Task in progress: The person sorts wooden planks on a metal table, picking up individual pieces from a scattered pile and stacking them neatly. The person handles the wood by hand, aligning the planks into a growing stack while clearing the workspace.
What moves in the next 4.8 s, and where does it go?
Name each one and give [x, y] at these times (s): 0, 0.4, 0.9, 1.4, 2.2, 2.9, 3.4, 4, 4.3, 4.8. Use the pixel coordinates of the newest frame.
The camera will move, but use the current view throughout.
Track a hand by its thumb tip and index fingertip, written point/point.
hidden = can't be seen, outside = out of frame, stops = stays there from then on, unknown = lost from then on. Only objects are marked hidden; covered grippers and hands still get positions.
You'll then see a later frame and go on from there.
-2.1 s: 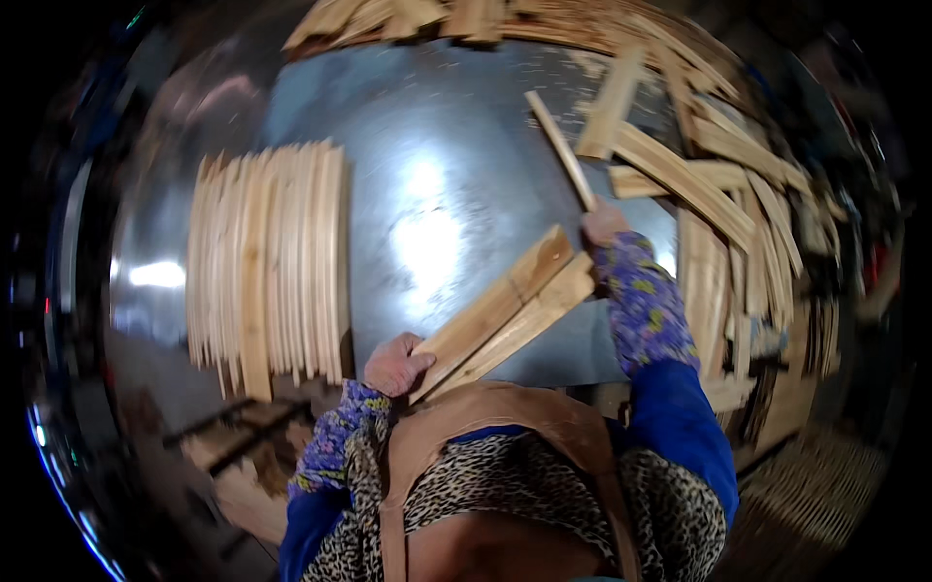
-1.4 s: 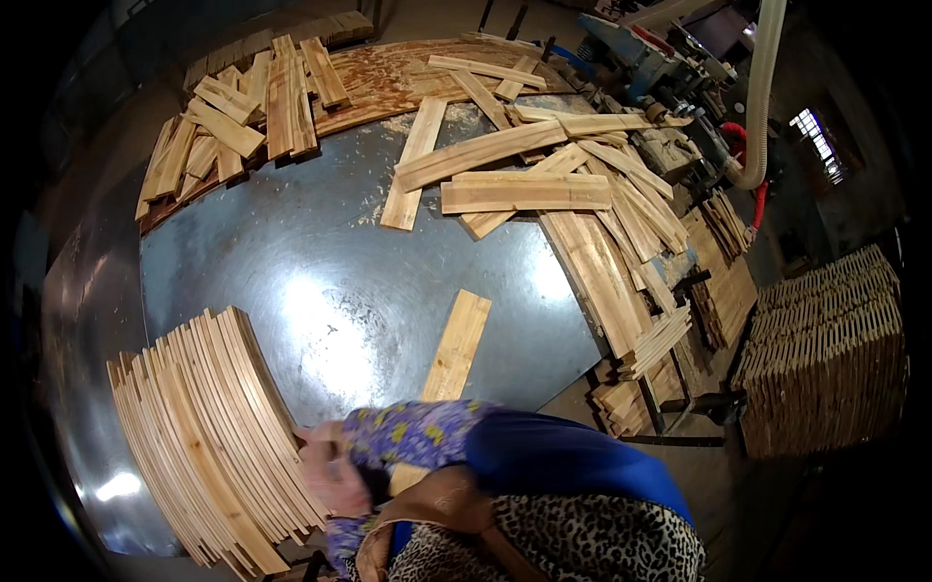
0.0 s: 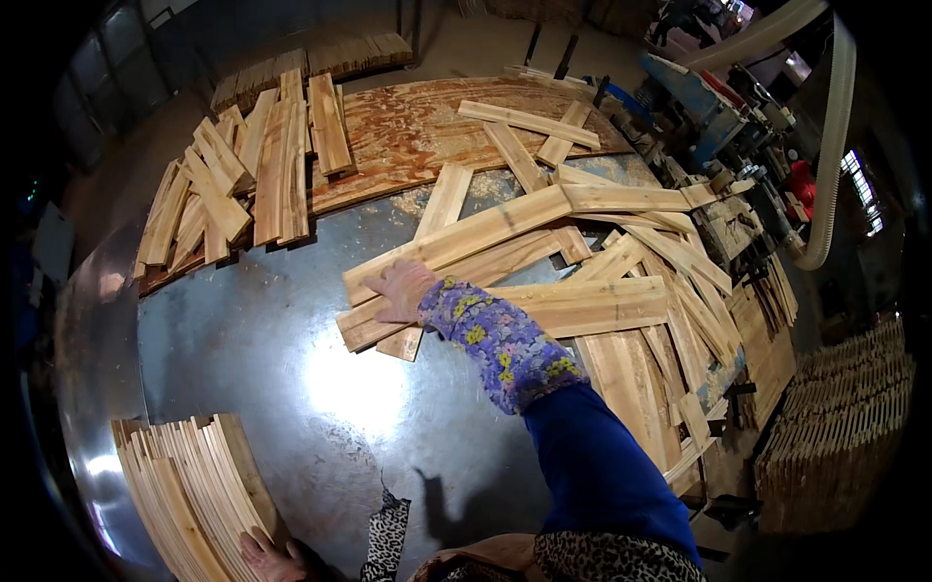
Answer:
wooden plank: [459, 243] [418, 296] [469, 384] [411, 476] [289, 491] hidden hidden hidden hidden hidden
wooden plank: [466, 274] [447, 314] [511, 362] [509, 374] [320, 444] [282, 468] hidden hidden hidden hidden
pale wooden plank: [437, 226] [437, 226] [437, 226] [437, 226] [445, 374] [367, 446] [274, 478] hidden hidden hidden
wooden plank: hidden hidden hidden hidden hidden hidden [543, 277] [475, 425] [349, 470] [288, 489]
wooden plank: hidden hidden hidden hidden [555, 326] [555, 326] [555, 326] [555, 326] [542, 336] [387, 471]
left hand: [288, 541]/[252, 526] [290, 546]/[252, 528] [288, 537]/[252, 518] [417, 493]/[410, 485] [352, 531]/[340, 534] [344, 550]/[333, 546] [324, 550]/[303, 534] [470, 474]/[454, 467] [363, 529]/[359, 522] [325, 552]/[308, 552]
right hand: [379, 321]/[376, 283] [380, 334]/[384, 292] [495, 453]/[506, 414] [512, 457]/[526, 420] [486, 466]/[500, 426] [361, 518]/[369, 498] [438, 468]/[450, 444] [476, 483]/[474, 472] [534, 307]/[528, 311] [394, 474]/[391, 461]

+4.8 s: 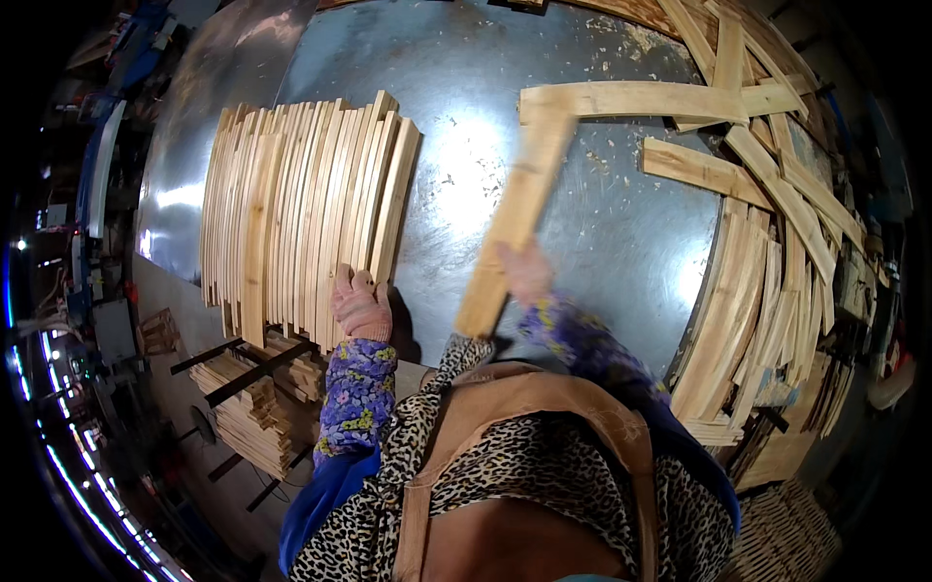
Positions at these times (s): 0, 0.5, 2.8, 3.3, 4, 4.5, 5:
wooden plank: [393, 201] [379, 183] hidden hidden hidden hidden hidden
wooden plank: [515, 215] [398, 178] hidden hidden hidden hidden hidden
long wooden plank: [633, 100] [598, 87] hidden hidden hidden hidden hidden
wooden plank: hidden hidden [628, 321] [551, 239] [499, 234] [498, 243] [431, 207]
wooden plank: hidden hidden [670, 237] [670, 237] [567, 236] [510, 233] [453, 212]
wooden plank: hidden hidden [601, 226] [601, 226] [601, 226] [601, 226] [611, 199]
left hand: [382, 285]/[366, 277] [405, 283]/[385, 249] [413, 289]/[393, 255] [522, 286]/[509, 266] [487, 273]/[476, 264] [451, 310]/[425, 297] [465, 292]/[461, 271]
right hand: [504, 238]/[505, 228] [573, 130]/[581, 123] [579, 352]/[586, 355] [575, 293]/[594, 278] [552, 295]/[559, 282] [484, 304]/[505, 272] [622, 274]/[652, 245]

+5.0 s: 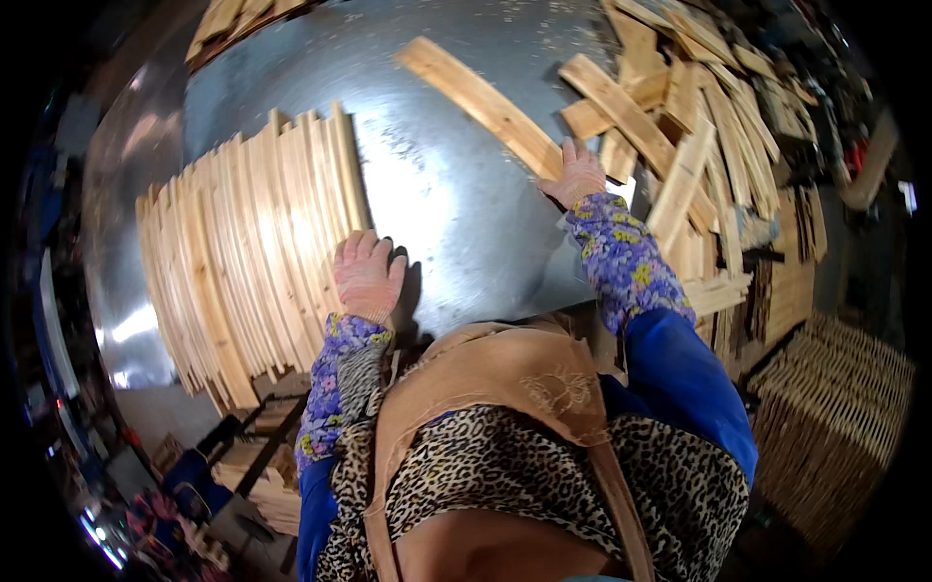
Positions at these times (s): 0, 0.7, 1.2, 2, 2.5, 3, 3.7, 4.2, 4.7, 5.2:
wooden plank: [486, 108] [368, 185] [337, 194] hidden hidden hidden hidden hidden hidden hidden
pale wooden plank: [681, 183] [679, 177] [443, 146] [344, 188] hidden hidden hidden hidden hidden hidden
wooden plank: [623, 138] [623, 138] [623, 138] [380, 167] [360, 188] [362, 194] hidden hidden hidden hidden
wooden plank: [633, 128] [633, 128] [633, 128] [633, 128] [577, 96] [403, 178] [389, 193] hidden hidden hidden
wooden plank: [612, 105] [612, 105] [612, 105] [612, 105] [566, 122] [457, 189] [405, 197] hidden hidden hidden
wooden plank: hidden hidden hidden hidden hidden hidden [658, 208] [549, 159] [373, 201] [376, 191]
wooden plank: hidden hidden hidden hidden hidden hidden hidden [658, 42] [650, 41] [607, 66]
left hand: [399, 258]/[388, 242] [359, 282]/[340, 258] [442, 210]/[413, 205] [398, 260]/[367, 248] [381, 268]/[352, 248] [443, 223]/[445, 211] [419, 291]/[396, 267] [554, 191]/[541, 187] [387, 293]/[353, 264] [429, 234]/[406, 214]
right hand: [540, 179]/[555, 140] [628, 231]/[659, 218] [550, 171]/[557, 155] [539, 159]/[553, 143] [548, 114]/[554, 124] [479, 213]/[483, 201] [531, 243]/[546, 208] [599, 198]/[596, 177] [625, 37]/[616, 38] [665, 248]/[656, 236]

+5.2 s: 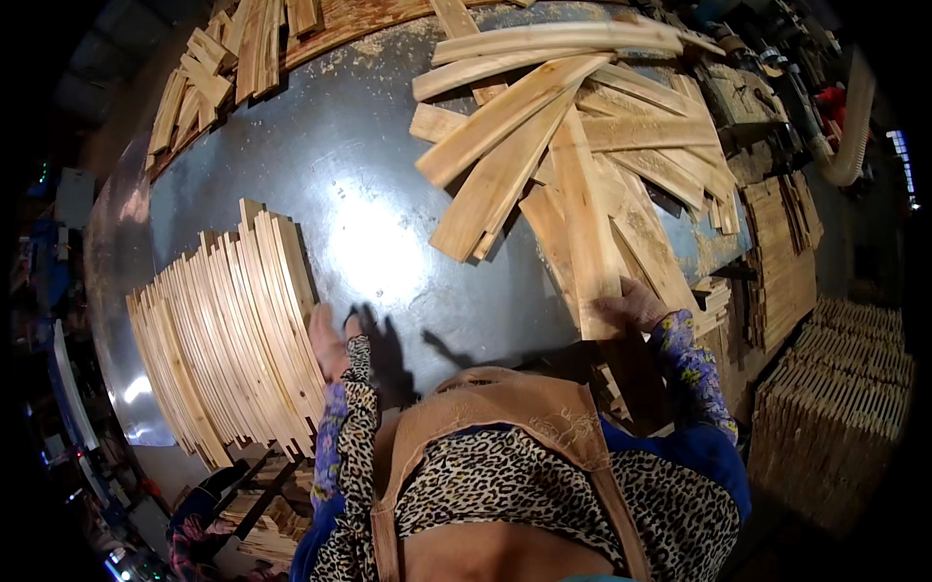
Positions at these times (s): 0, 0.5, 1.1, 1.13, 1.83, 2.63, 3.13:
wide wooden plank: [498, 178] [498, 178] [498, 178] [498, 178] [498, 178] [498, 178] [447, 129]
wooden plank: [507, 113] [452, 126] [472, 120] [470, 125] [343, 243] [293, 267] hidden
wooden plank: [553, 36] [553, 36] [456, 53] [455, 54] [356, 236] [300, 260] hidden
wooden plank: [502, 65] [502, 65] [502, 65] [502, 65] [502, 65] [302, 252] [308, 275]
wooden plank: hidden [510, 197] [510, 197] [510, 197] [510, 197] [510, 197] [499, 172]
left hand: [348, 324]/[326, 308] [462, 195]/[425, 154] [443, 196]/[410, 170] [443, 205]/[409, 179] [380, 350]/[360, 340] [331, 345]/[303, 341] [474, 211]/[442, 191]
right hand: [595, 304]/[589, 289] [630, 288]/[636, 249] [508, 121]/[520, 78] [503, 125]/[515, 82] [419, 155]/[409, 134] [321, 315]/[339, 296] [506, 188]/[514, 174]

